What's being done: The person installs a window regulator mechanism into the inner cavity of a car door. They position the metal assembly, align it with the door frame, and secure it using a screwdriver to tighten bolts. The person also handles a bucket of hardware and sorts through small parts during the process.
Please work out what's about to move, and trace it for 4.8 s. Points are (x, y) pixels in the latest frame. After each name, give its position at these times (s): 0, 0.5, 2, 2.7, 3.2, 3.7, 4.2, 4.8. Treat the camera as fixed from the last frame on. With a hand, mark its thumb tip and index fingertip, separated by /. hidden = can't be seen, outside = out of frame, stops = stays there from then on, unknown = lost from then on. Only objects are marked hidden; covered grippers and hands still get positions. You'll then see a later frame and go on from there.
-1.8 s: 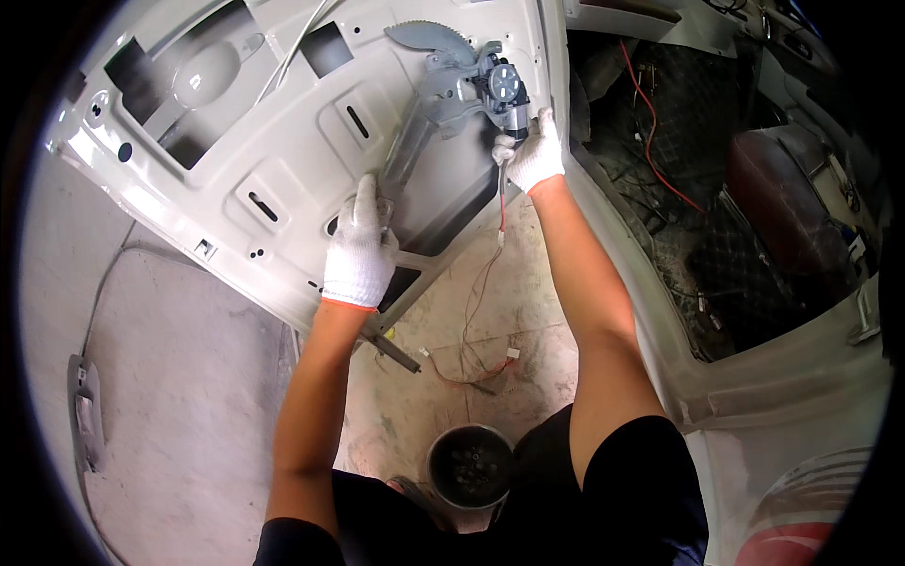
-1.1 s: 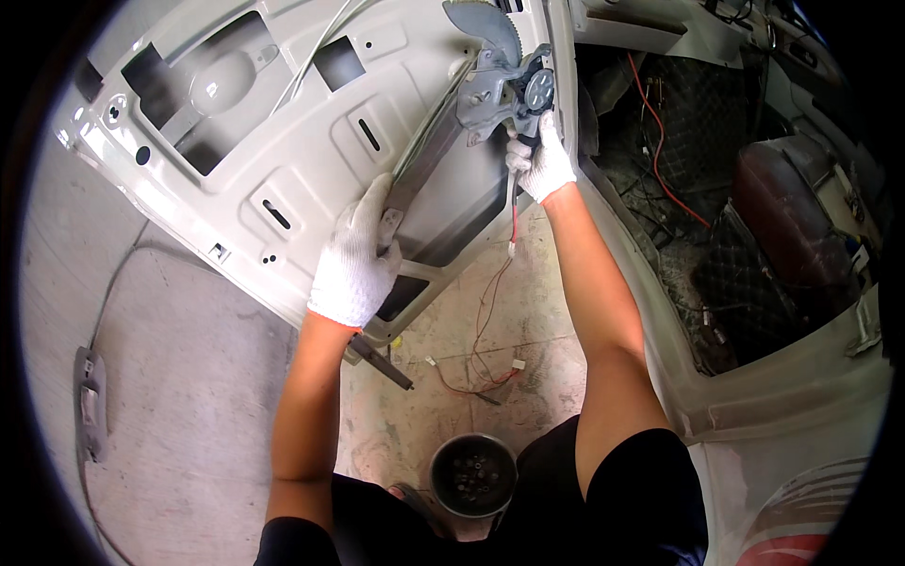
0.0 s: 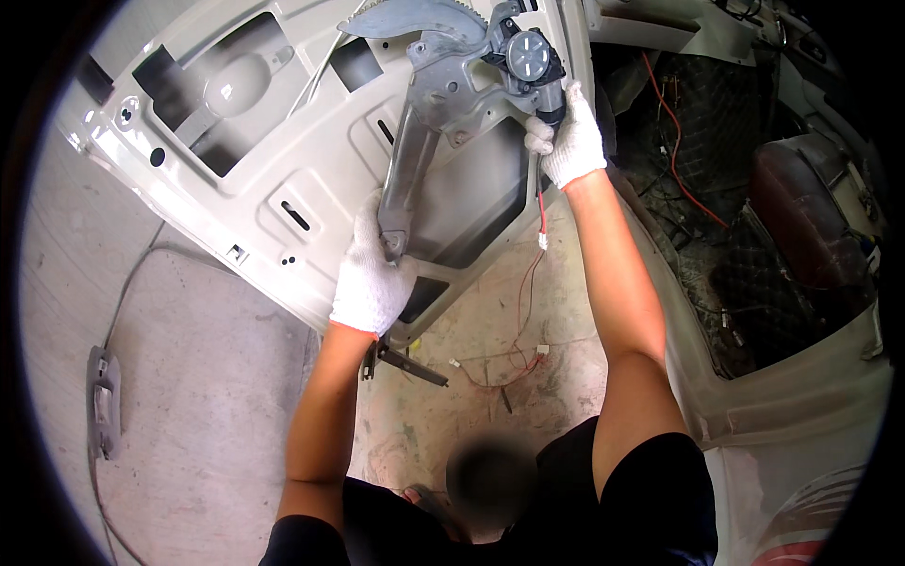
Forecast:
grey metal window regulator with motor: (420, 130) (452, 185) (443, 222) (424, 208) (440, 197) (459, 189) (445, 192) (444, 181)
left hand: (399, 258)/(375, 190) (414, 285)/(404, 221) (441, 308)/(416, 255) (426, 259)/(408, 214) (440, 233)/(424, 198) (470, 208)/(455, 174) (446, 232)/(425, 195) (467, 259)/(451, 258)
right hand: (578, 81)/(548, 90) (531, 171)/(527, 177) (532, 181)/(516, 196) (513, 162)/(498, 171) (486, 173)/(456, 205) (471, 153)/(464, 155) (487, 141)/(485, 141) (501, 124)/(491, 121)

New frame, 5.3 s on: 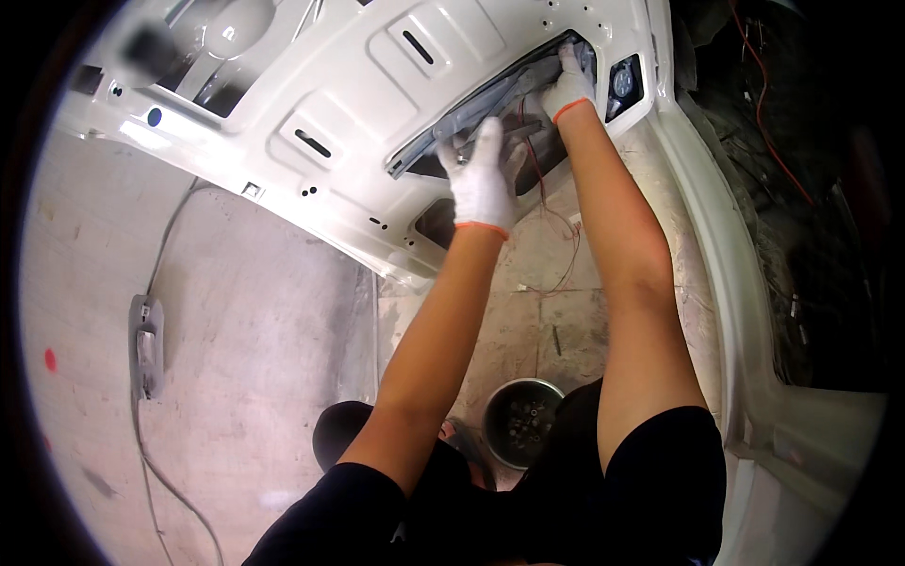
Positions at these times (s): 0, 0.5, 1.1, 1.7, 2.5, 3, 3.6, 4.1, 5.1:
grey metal window regulator with motor: (502, 96) (489, 111) (500, 98) (502, 97) (552, 82) (554, 66) hidden hidden hidden
grey bucket of nuts and bolts: (526, 423) (526, 423) (526, 423) (526, 423) (526, 423) (526, 423) (526, 423) (526, 423) (544, 342)
left hand: (490, 127)/(455, 126) (444, 134)/(455, 132) (468, 115)/(462, 110) (468, 97)/(479, 113) (480, 83)/(501, 86) (527, 86)/(527, 91) (543, 194)/(545, 181) (521, 385)/(529, 345) (515, 354)/(517, 350)
right hand: (560, 45)/(544, 44) (537, 63)/(525, 61) (533, 62)/(526, 55) (510, 76)/(502, 82) (496, 183)/(519, 173) (548, 121)/(552, 115) (531, 181)/(535, 173) (608, 358)/(612, 356) (563, 343)/(559, 342)

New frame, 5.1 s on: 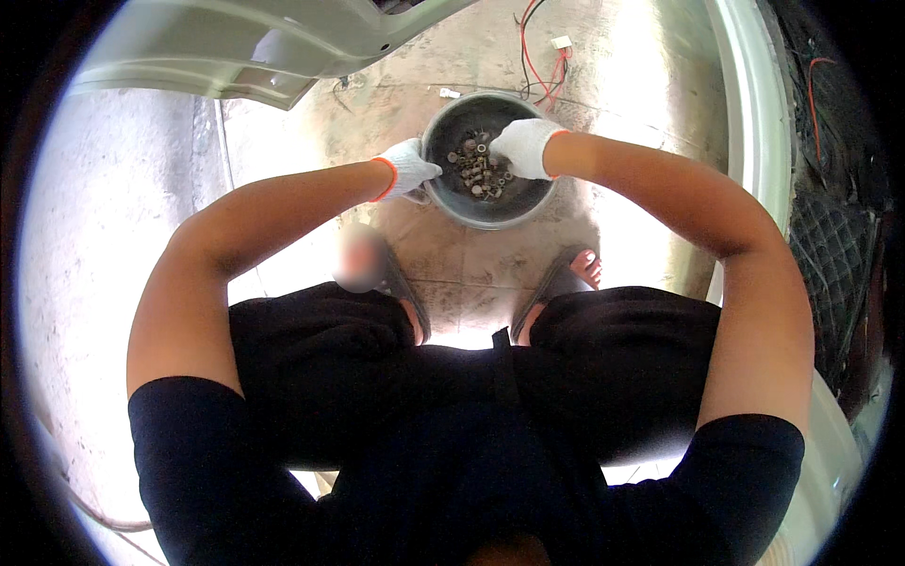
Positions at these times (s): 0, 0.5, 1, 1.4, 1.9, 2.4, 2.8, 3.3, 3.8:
right hand: (514, 164)/(506, 159) (511, 173)/(515, 170) (504, 145)/(492, 137) (514, 174)/(503, 171) (506, 169)/(493, 164) (510, 166)/(494, 161) (493, 155)/(478, 149) (504, 141)/(494, 137) (495, 147)/(477, 139)

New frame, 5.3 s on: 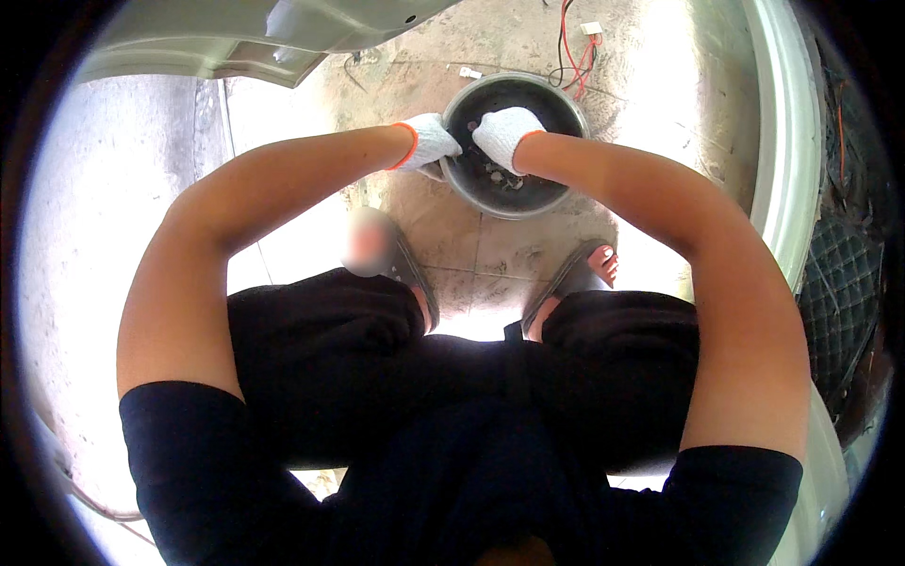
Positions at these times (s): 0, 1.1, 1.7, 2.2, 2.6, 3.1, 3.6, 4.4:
small brass-coloured bolt: hidden (499, 152) (511, 97) (515, 94) hidden hidden hidden hidden
left hand: (460, 151)/(464, 146) (460, 140)/(463, 140) (460, 144)/(462, 139) (469, 121)/(482, 72) (473, 124)/(496, 97) (454, 115)/(478, 90) (470, 114)/(492, 93) (459, 87)/(452, 62)
right hand: (503, 149)/(499, 145) (479, 137)/(483, 157) (510, 92)/(512, 98) (516, 95)/(521, 100) (542, 142)/(530, 135) (542, 154)/(539, 155) (542, 139)/(531, 134) (530, 119)/(519, 115)

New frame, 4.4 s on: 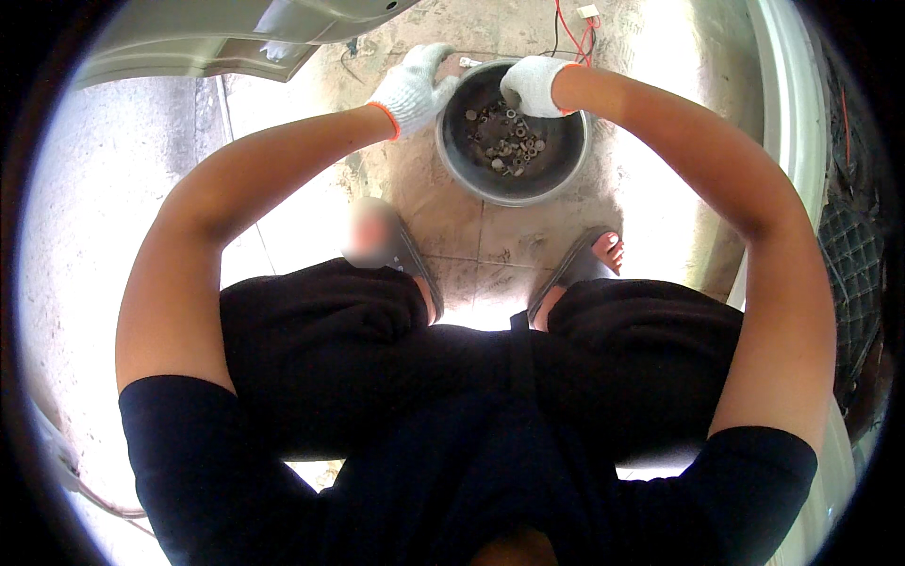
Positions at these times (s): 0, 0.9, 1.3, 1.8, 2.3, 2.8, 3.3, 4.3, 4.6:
left hand: (455, 76)/(448, 51) (454, 50)/(454, 74) (461, 77)/(441, 81) (459, 120)/(435, 116) stops
right hand: (528, 106)/(518, 102) (450, 66)/(469, 78) (515, 176)/(503, 168) (534, 149)/(528, 149) (518, 160)/(494, 153) (514, 120)/(502, 110) (511, 163)/(502, 159) (527, 119)/(511, 116) (538, 135)/(531, 129)

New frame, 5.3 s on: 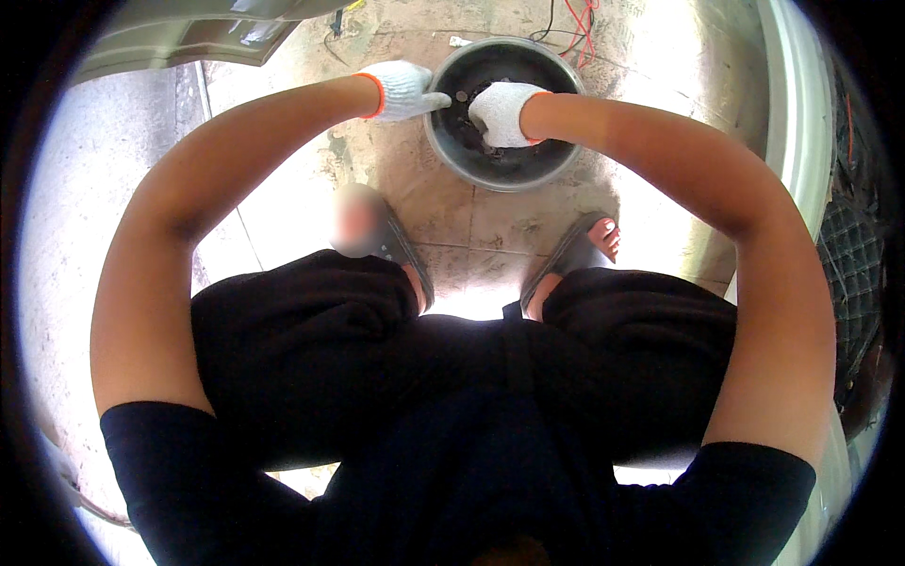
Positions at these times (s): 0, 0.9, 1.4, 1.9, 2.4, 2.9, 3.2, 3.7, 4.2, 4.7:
right hand: (496, 130)/(491, 124) (504, 112)/(496, 111) (501, 106)/(505, 99) (512, 131)/(514, 128) (535, 82)/(532, 82) (516, 122)/(506, 120) (528, 112)/(517, 109) (517, 96)/(511, 89) (476, 148)/(476, 137) (524, 81)/(519, 85)

